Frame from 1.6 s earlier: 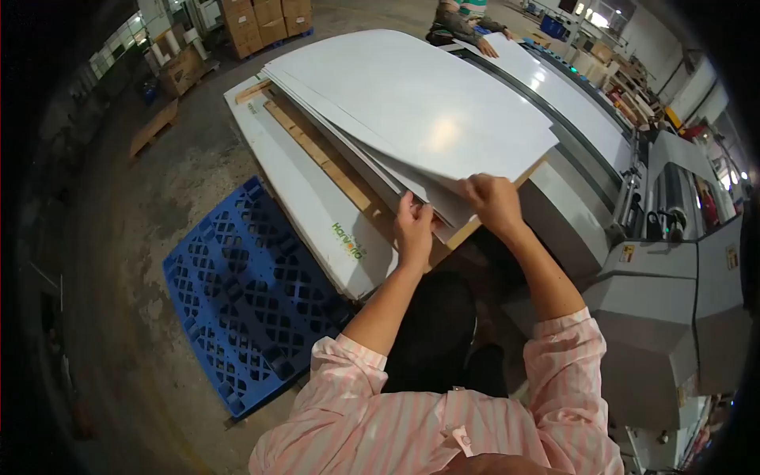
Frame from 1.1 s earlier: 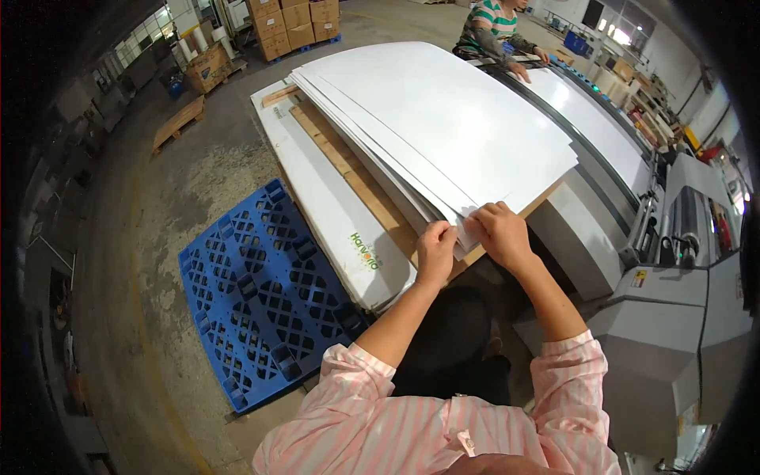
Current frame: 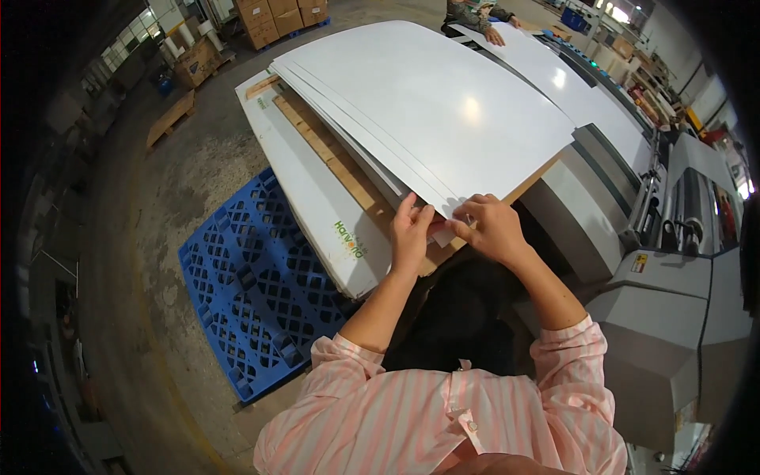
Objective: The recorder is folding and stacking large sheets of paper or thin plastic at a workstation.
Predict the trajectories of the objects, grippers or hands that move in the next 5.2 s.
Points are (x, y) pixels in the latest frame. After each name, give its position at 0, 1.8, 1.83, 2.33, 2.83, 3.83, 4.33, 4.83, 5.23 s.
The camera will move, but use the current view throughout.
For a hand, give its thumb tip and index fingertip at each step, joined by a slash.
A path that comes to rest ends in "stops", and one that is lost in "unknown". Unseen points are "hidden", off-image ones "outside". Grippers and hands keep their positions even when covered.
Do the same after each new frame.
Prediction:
left hand: (429, 206)/(422, 192) (445, 223)/(435, 203) (441, 220)/(431, 201) (445, 252)/(448, 228) (438, 215)/(412, 193) (433, 205)/(433, 197) (426, 208)/(426, 195) (425, 205)/(430, 194) (428, 208)/(432, 201)
right hand: (452, 224)/(463, 217) (456, 227)/(454, 203) (454, 229)/(453, 201) (468, 192)/(462, 179) (462, 195)/(465, 183) (461, 204)/(457, 183) (462, 193)/(458, 182) (451, 201)/(454, 193) (451, 205)/(455, 200)

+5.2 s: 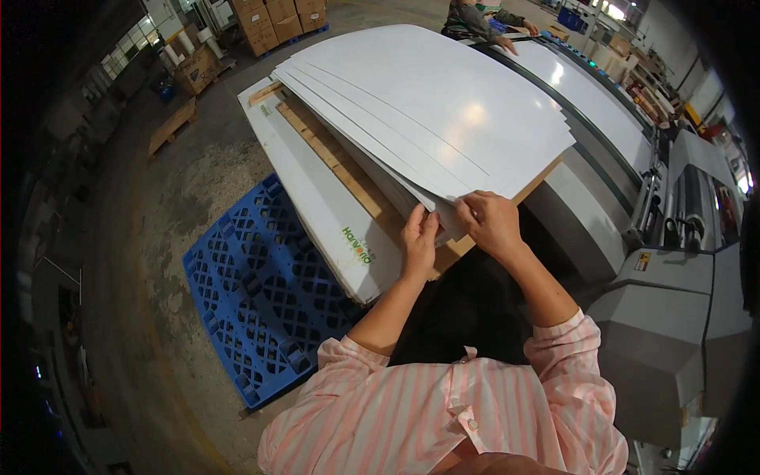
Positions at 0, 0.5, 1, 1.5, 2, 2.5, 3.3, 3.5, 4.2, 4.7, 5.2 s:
left hand: (434, 212)/(438, 206) (435, 206)/(422, 202) (443, 221)/(443, 224) (442, 222)/(444, 210) (429, 213)/(413, 196) (432, 212)/(426, 196) (433, 208)/(418, 195) (434, 218)/(438, 224) (443, 218)/(441, 203) (439, 218)/(441, 220) (447, 213)/(445, 212)
right hand: (457, 209)/(461, 205) (474, 181)/(471, 174) (464, 211)/(457, 197) (497, 155)/(484, 163) (473, 215)/(455, 197) (457, 223)/(463, 207) (473, 187)/(470, 176) (496, 153)/(486, 148) (468, 198)/(465, 181) (456, 230)/(454, 209) (467, 255)/(478, 231)

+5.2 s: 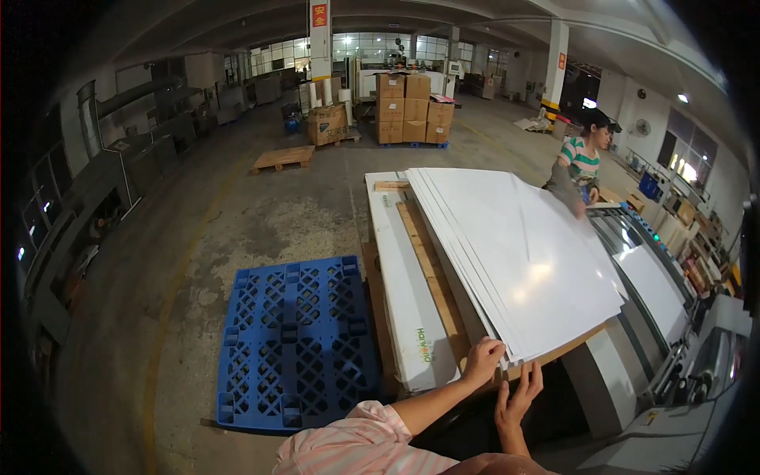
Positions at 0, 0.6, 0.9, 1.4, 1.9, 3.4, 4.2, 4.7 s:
bunch of large glossy white sheets: (518, 247) (511, 246) (509, 245) (506, 251) (514, 253) (522, 265) (522, 269) (520, 262)
left hand: (504, 345)/(502, 345) (507, 346)/(505, 344) (508, 345)/(506, 345) (509, 343)/(507, 346) (510, 343)/(507, 344) (500, 342)/(498, 342) (490, 338)/(488, 325) (491, 337)/(486, 323)
right hand: (507, 383)/(524, 365) (499, 391)/(519, 372) (489, 397)/(508, 378) (489, 407)/(509, 387) (490, 408)/(511, 389) (511, 343)/(510, 336) (509, 349)/(515, 340) (514, 342)/(519, 337)

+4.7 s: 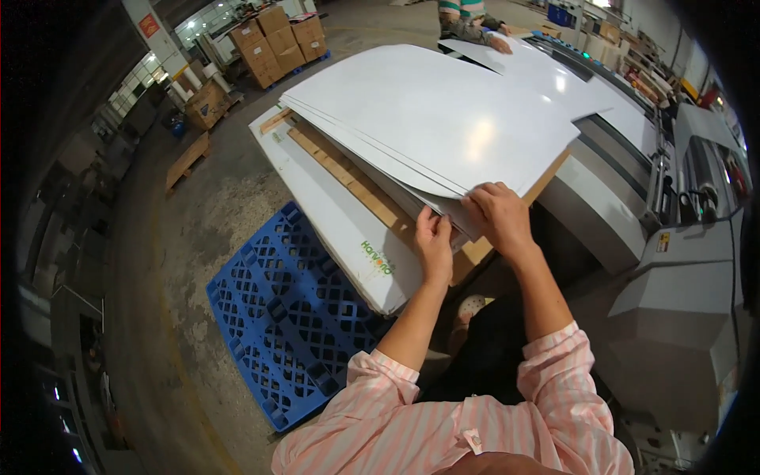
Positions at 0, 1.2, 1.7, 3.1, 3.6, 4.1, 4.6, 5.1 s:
bunch of large glossy white sheets: (433, 121) (418, 112) (425, 120) (433, 120) (426, 117) (426, 113) (430, 111) (432, 119)
left hand: (444, 216)/(433, 203) (470, 218)/(467, 209) (462, 221)/(449, 203) (452, 211)/(443, 198) (461, 217)/(462, 220) (464, 216)/(462, 228) (462, 217)/(461, 225) (462, 219)/(467, 218)
right hand: (471, 211)/(475, 203) (490, 177)/(486, 179) (484, 212)/(479, 198) (476, 225)/(485, 205) (484, 206)/(490, 203) (485, 196)/(484, 182) (480, 197)/(476, 186) (468, 237)/(468, 204)

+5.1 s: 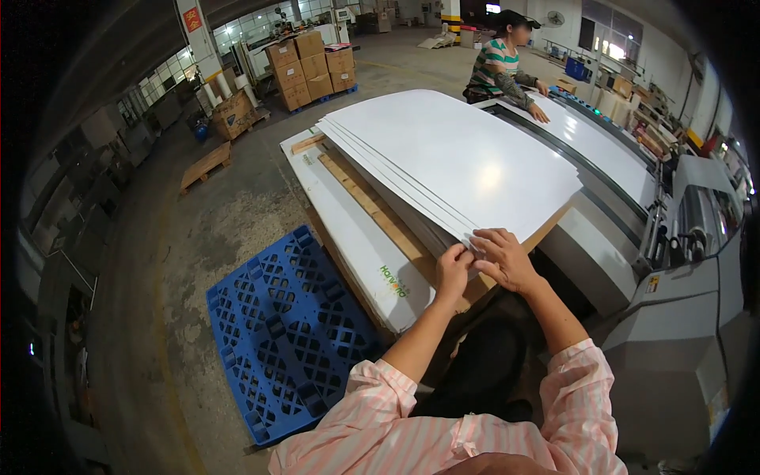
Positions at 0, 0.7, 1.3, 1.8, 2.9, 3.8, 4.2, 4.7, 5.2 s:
left hand: (471, 251)/(475, 250) (460, 268)/(459, 250) (467, 253)/(463, 238) (457, 239)/(449, 225) (451, 235)/(434, 226) (454, 241)/(459, 245) (453, 238)/(461, 240) (454, 238)/(460, 236) (458, 243)/(461, 247)
right hand: (476, 264)/(478, 236) (486, 238)/(483, 227) (482, 242)/(480, 233) (482, 229)/(483, 221) (479, 235)/(478, 225) (477, 232)/(475, 227) (477, 231)/(479, 230) (466, 230)/(471, 235) (477, 236)/(476, 215)

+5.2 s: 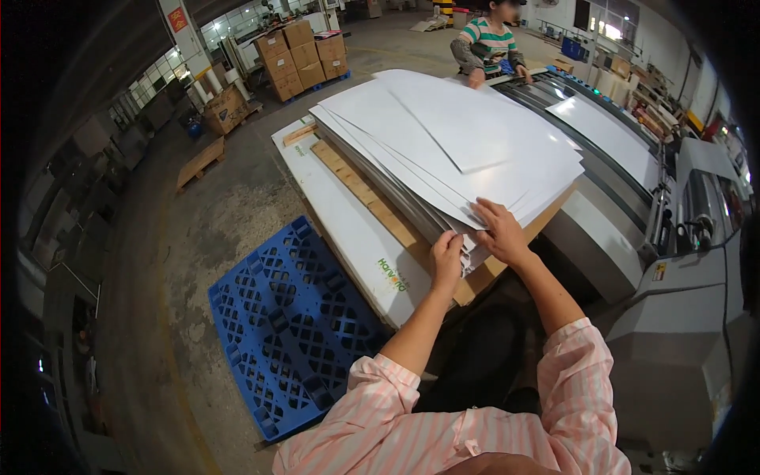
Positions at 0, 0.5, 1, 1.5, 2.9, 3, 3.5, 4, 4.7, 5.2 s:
right hand: (481, 229)/(479, 206) (471, 236)/(472, 216) (477, 193)/(477, 175) (472, 194)/(481, 178) (465, 211)/(464, 200) (469, 206)/(469, 195) (472, 236)/(477, 229) (479, 231)/(480, 225) (488, 199)/(484, 190) (471, 224)/(468, 218)

